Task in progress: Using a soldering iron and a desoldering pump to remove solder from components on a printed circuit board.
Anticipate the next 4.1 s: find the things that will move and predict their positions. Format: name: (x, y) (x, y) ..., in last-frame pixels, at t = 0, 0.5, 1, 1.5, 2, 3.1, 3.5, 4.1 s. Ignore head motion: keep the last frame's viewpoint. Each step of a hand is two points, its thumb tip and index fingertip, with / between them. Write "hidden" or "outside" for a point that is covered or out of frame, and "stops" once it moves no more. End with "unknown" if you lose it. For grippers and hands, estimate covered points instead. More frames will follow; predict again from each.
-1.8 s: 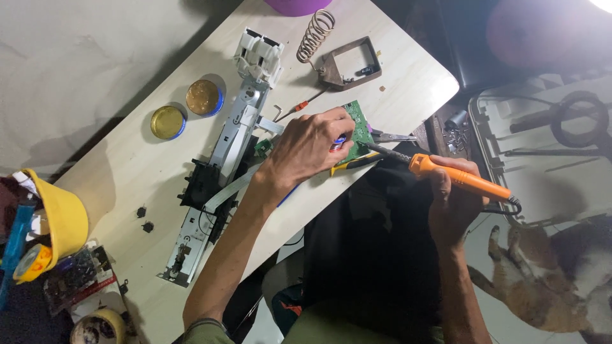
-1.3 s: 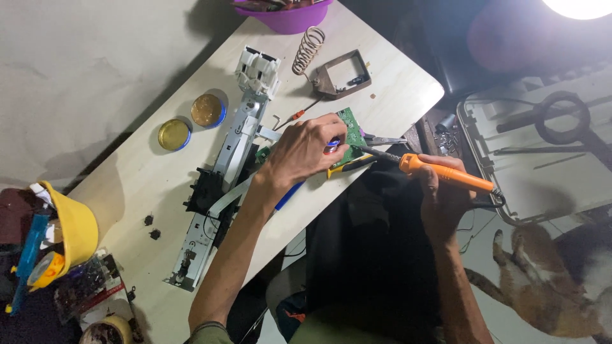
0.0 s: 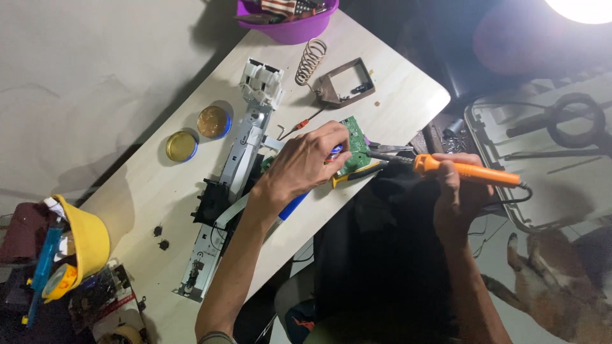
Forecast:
left hand: (346, 154)/(350, 148) (346, 156)/(340, 154) (347, 155)/(346, 148) (348, 154)/(346, 146) (348, 155)/(346, 146) (347, 156)/(346, 147) (347, 156)/(345, 146) (345, 155)/(349, 154)

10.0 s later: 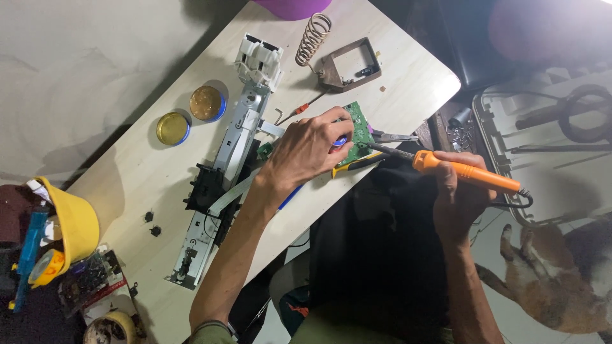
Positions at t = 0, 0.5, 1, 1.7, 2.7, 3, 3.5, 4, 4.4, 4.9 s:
orange soldering iron: (444, 168) (445, 166) (460, 121) (439, 75) (421, 72) (420, 72) (419, 72) (422, 72) (424, 71) (468, 145)
left hand: (350, 143)/(351, 141) (350, 142)/(353, 140) (346, 140)/(348, 140) (341, 146)/(344, 146) (345, 151)/(340, 148) (347, 150)/(341, 148) (346, 149)/(340, 147) (347, 149)/(341, 148) (346, 150)/(340, 147) (342, 150)/(354, 142)
right hand: (448, 160)/(446, 152) (451, 157)/(447, 149) (476, 110)/(445, 113) (437, 56)/(427, 82) (416, 56)/(414, 74) (415, 55)/(412, 77) (414, 56)/(412, 76) (416, 55)/(417, 82) (422, 54)/(422, 79) (479, 130)/(457, 127)

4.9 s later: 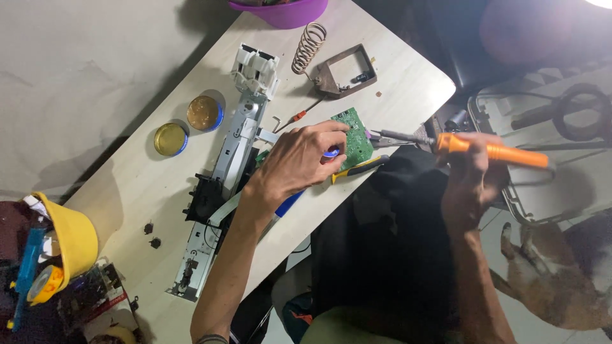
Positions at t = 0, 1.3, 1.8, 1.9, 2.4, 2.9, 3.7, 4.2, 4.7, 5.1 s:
orange soldering iron: (464, 147) (442, 173) stops
right hand: (474, 133)/(452, 130) (446, 167)/(443, 157) (447, 166)/(444, 157) (444, 165)/(442, 156) (445, 165)/(438, 155) (444, 165)/(439, 156) (444, 166)/(440, 156) (445, 166)/(445, 157) (448, 164)/(444, 155) (445, 163)/(440, 155)

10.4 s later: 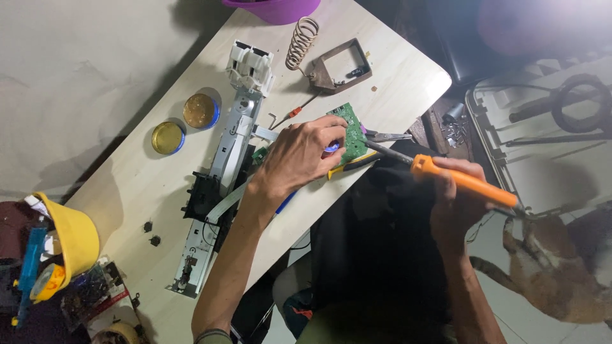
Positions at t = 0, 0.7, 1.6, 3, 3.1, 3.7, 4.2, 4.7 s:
orange soldering iron: (442, 175) (402, 211) (399, 206) (438, 102) (436, 99) (435, 97) stops
left hand: (340, 149)/(348, 140) (339, 157)/(344, 152) (338, 156)/(342, 156) (336, 162)/(337, 162) (335, 161)/(337, 163) (338, 161)/(340, 161) stops
right hand: (446, 171)/(444, 159) (391, 213)/(399, 202) (388, 209)/(393, 199) (447, 81)/(425, 98) (441, 78)/(422, 97) (443, 74)/(423, 95) (440, 76)/(421, 95) (437, 74)/(419, 94)

